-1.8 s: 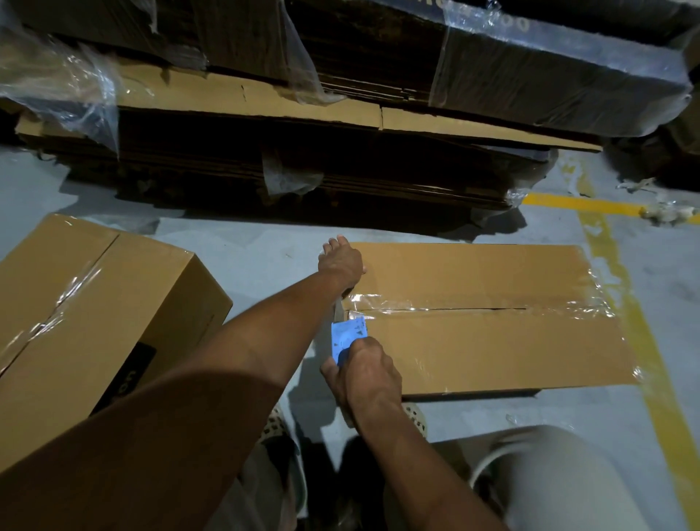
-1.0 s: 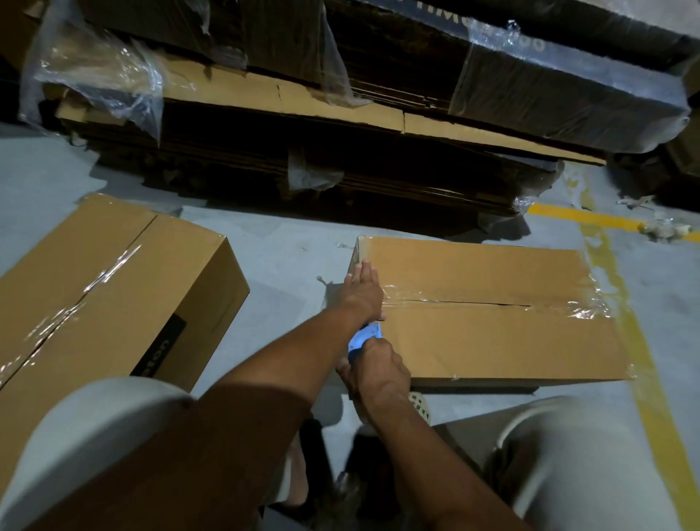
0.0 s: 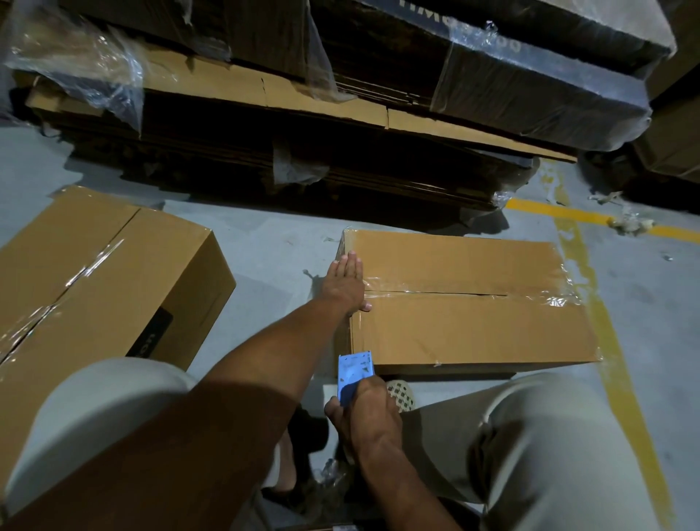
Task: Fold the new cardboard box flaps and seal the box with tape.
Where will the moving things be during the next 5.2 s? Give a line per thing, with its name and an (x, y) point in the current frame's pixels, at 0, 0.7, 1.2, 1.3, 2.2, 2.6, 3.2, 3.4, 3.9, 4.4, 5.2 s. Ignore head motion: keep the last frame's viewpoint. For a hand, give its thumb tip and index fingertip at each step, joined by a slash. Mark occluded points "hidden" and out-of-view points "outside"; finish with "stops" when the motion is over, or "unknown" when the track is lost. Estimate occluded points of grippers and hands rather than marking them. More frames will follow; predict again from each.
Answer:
blue tape dispenser with clear tape roll: (354, 380) (354, 396) (353, 402) (353, 405) (340, 410) (341, 426) (356, 402) (367, 400) (378, 351) (343, 303) (296, 289)
left hand: (369, 303)/(354, 256) (382, 331)/(374, 283) (386, 345)/(374, 302) (386, 345)/(374, 303) (386, 343)/(373, 301) (385, 334)/(358, 294) (373, 322)/(342, 288) (371, 323)/(343, 288) (363, 297)/(349, 296) (344, 289)/(328, 296) (294, 281)/(293, 285)
right hand: (333, 394)/(362, 387) (332, 405)/(364, 398) (329, 419)/(364, 401) (331, 423)/(366, 404) (329, 407)/(341, 414) (341, 408)/(349, 406) (343, 409)/(364, 404) (352, 409)/(375, 409) (371, 376)/(395, 348) (340, 322)/(355, 287) (310, 305)/(309, 288)

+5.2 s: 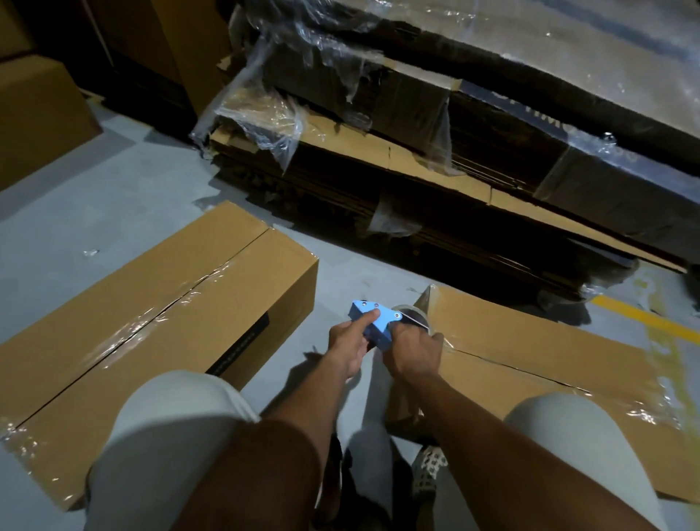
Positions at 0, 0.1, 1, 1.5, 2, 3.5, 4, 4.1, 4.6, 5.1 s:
blue tape dispenser with clear tape roll: (384, 326) (414, 328) (493, 329) (487, 317) (423, 211) (435, 227) (332, 159) (231, 155) outside outside
taped brown cardboard box: (547, 381) (547, 381) (559, 382) (539, 365) (491, 277) (457, 276) (405, 252) (331, 236) (97, 260) (70, 256)
left hand: (385, 319)/(379, 323) (409, 321)/(402, 326) (515, 325)/(486, 313) (513, 312)/(476, 303) (445, 199)/(424, 207) (473, 222)/(429, 211) (343, 144)/(324, 165) (254, 134)/(240, 153) outside outside
right hand: (396, 345)/(397, 329) (419, 348)/(420, 336) (484, 405)/(500, 445) (486, 407)/(494, 426) (460, 326)/(467, 325) (383, 290)/(391, 312) (277, 300)/(326, 324) (230, 310)/(301, 322) (37, 385)/(185, 343) (19, 388)/(198, 317)

